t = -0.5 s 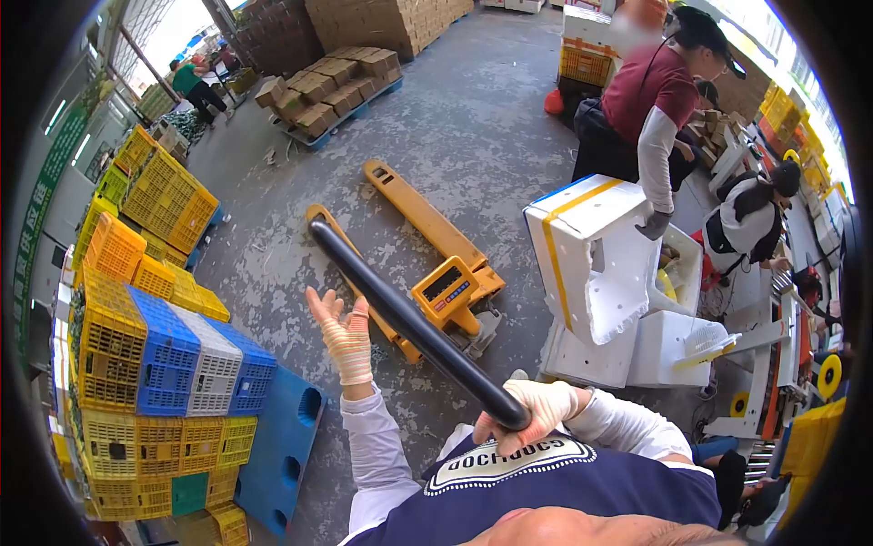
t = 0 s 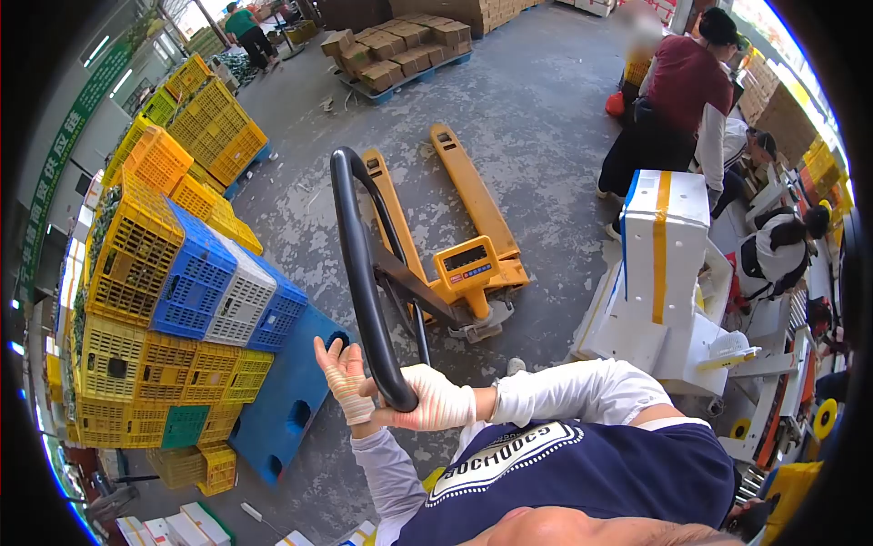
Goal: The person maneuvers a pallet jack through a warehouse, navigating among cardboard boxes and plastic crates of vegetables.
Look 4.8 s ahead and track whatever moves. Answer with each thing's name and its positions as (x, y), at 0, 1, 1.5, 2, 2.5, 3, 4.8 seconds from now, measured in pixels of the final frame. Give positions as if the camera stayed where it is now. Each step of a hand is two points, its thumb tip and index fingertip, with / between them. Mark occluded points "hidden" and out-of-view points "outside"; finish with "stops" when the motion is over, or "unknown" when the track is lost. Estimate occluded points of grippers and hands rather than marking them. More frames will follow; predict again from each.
yellow pallet jack with black handle: (453, 268) (252, 266) (232, 253) (237, 236) (241, 229) (244, 283) hidden
left hand: (353, 354)/(320, 341) (209, 232)/(212, 198) (189, 224)/(198, 195) (182, 219)/(192, 193) (183, 220)/(193, 194) (185, 234)/(190, 226) unknown
right hand: (379, 419)/(369, 396) (189, 380)/(186, 363) (166, 363)/(164, 352) (176, 373)/(172, 361) (181, 375)/(187, 368) (199, 401)/(199, 395) unknown

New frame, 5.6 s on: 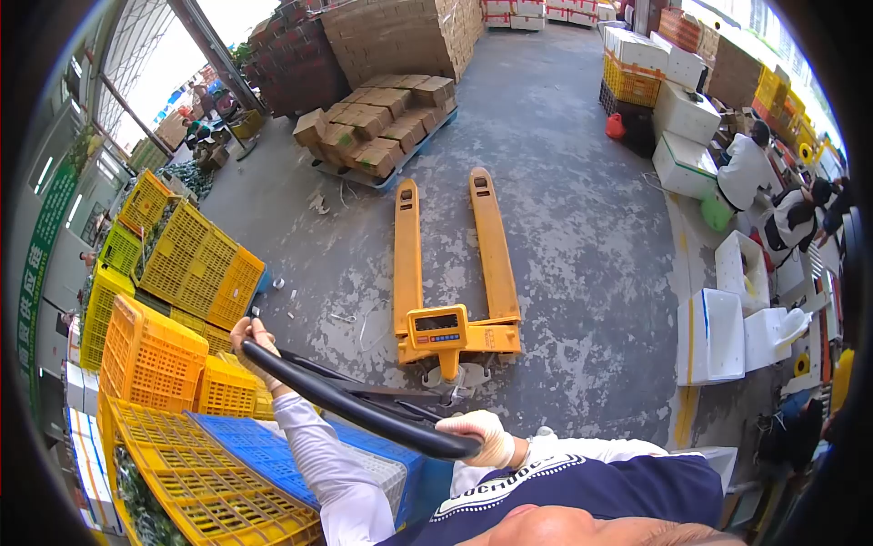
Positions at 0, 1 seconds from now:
yellow pallet jack with black handle: (442, 322) (445, 207)
left hand: (255, 320)/(249, 322) (433, 119)/(432, 116)
right hand: (450, 445)/(440, 426) (563, 229)/(560, 231)

